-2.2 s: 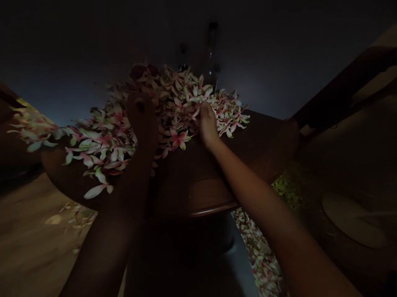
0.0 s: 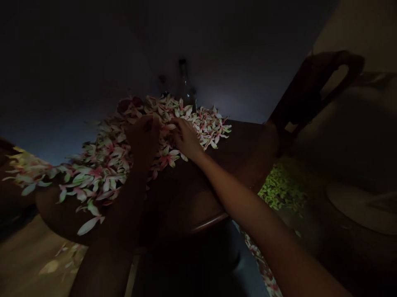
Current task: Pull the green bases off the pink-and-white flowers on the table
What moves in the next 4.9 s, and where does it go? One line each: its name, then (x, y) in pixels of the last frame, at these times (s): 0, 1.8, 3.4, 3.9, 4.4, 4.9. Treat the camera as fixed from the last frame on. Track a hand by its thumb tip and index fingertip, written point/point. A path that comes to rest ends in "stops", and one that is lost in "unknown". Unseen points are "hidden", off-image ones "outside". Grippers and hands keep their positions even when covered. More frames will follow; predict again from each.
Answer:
left hand: (157, 119)/(160, 127) (171, 137)/(173, 136) (146, 130)/(152, 135) (147, 131)/(152, 139) (152, 131)/(158, 139) (168, 139)/(172, 132)
right hand: (175, 132)/(168, 123) (171, 133)/(173, 135) unknown

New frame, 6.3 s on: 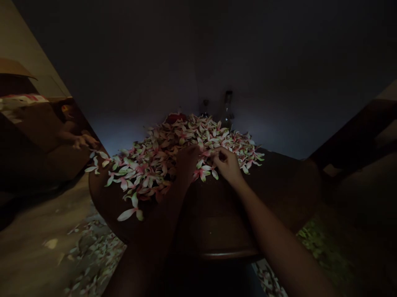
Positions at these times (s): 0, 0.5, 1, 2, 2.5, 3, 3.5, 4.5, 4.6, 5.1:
pink-and-white flower: (215, 158) (261, 156) (276, 170) stops
left hand: (198, 147)/(200, 149) (193, 144)/(194, 145) (213, 158)/(216, 152) (197, 145)/(198, 146) (212, 157)/(216, 152) (207, 150)/(208, 150) (195, 144)/(196, 145) (208, 151)/(208, 150) (197, 146)/(197, 145) (213, 155)/(217, 151)
right hand: (212, 155)/(211, 156) (256, 145)/(262, 149) (214, 153)/(217, 156) (241, 147)/(246, 146) (214, 153)/(216, 157) (215, 152)/(214, 156) (233, 149)/(240, 152) (216, 151)/(216, 154) (224, 147)/(223, 152) (213, 153)/(216, 155)

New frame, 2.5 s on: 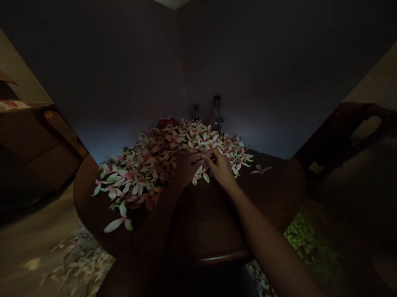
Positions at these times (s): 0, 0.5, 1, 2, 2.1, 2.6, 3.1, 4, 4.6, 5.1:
pink-and-white flower: hidden hidden hidden hidden hidden hidden hidden (210, 158) (261, 167) (271, 170)
left hand: (202, 160)/(206, 156) (197, 154)/(198, 153) (185, 148)/(186, 149) (198, 154)/(198, 153) (187, 150)/(187, 149) (203, 159)/(206, 154) (205, 159)/(206, 155) (207, 157)/(207, 156) (189, 148)/(197, 147) (188, 150)/(198, 150)
right hand: (203, 156)/(206, 160) (204, 156)/(204, 160) (221, 152)/(227, 154) (205, 155)/(205, 157) (212, 151)/(211, 155) (202, 157)/(205, 159) (206, 156)/(207, 157) (210, 149)/(211, 150) (254, 167)/(257, 161) (268, 164)/(264, 162)

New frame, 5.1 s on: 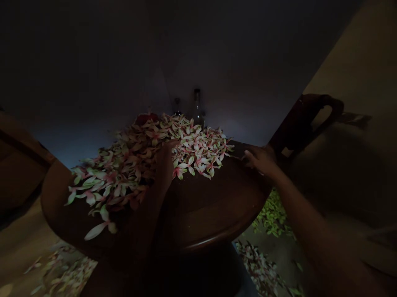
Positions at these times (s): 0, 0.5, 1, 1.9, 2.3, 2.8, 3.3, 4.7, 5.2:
pink-and-white flower: (247, 158) (251, 161) (255, 166) stops
pink-and-white flower: hidden hidden (210, 171) (234, 170) (229, 171) (229, 171) (229, 171) (216, 172) (243, 169)
left hand: (170, 146)/(180, 144) (165, 144)/(179, 144) (163, 144)/(178, 147) (160, 143)/(175, 146) (161, 143)/(176, 146) (159, 143)/(176, 146) (161, 144)/(176, 147) (164, 143)/(178, 148) (185, 150)/(188, 149)

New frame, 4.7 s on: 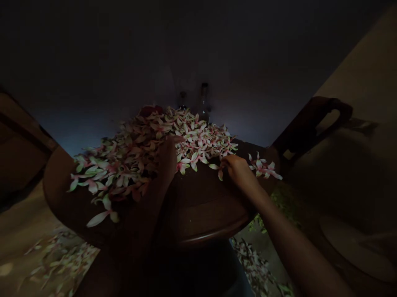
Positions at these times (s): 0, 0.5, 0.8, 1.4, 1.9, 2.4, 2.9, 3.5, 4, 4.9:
pink-and-white flower: (219, 169) (247, 169) stops
left hand: (170, 137)/(183, 142) (191, 145)/(193, 144) (187, 146)/(185, 146) (189, 150)/(191, 146) (189, 145)/(192, 148) (193, 148)/(191, 145) stops
right hand: (225, 163)/(220, 165) (196, 138)/(193, 141) (190, 143)/(190, 140) (189, 144)/(189, 146) (194, 141)/(191, 142) (191, 143)/(193, 143) stops

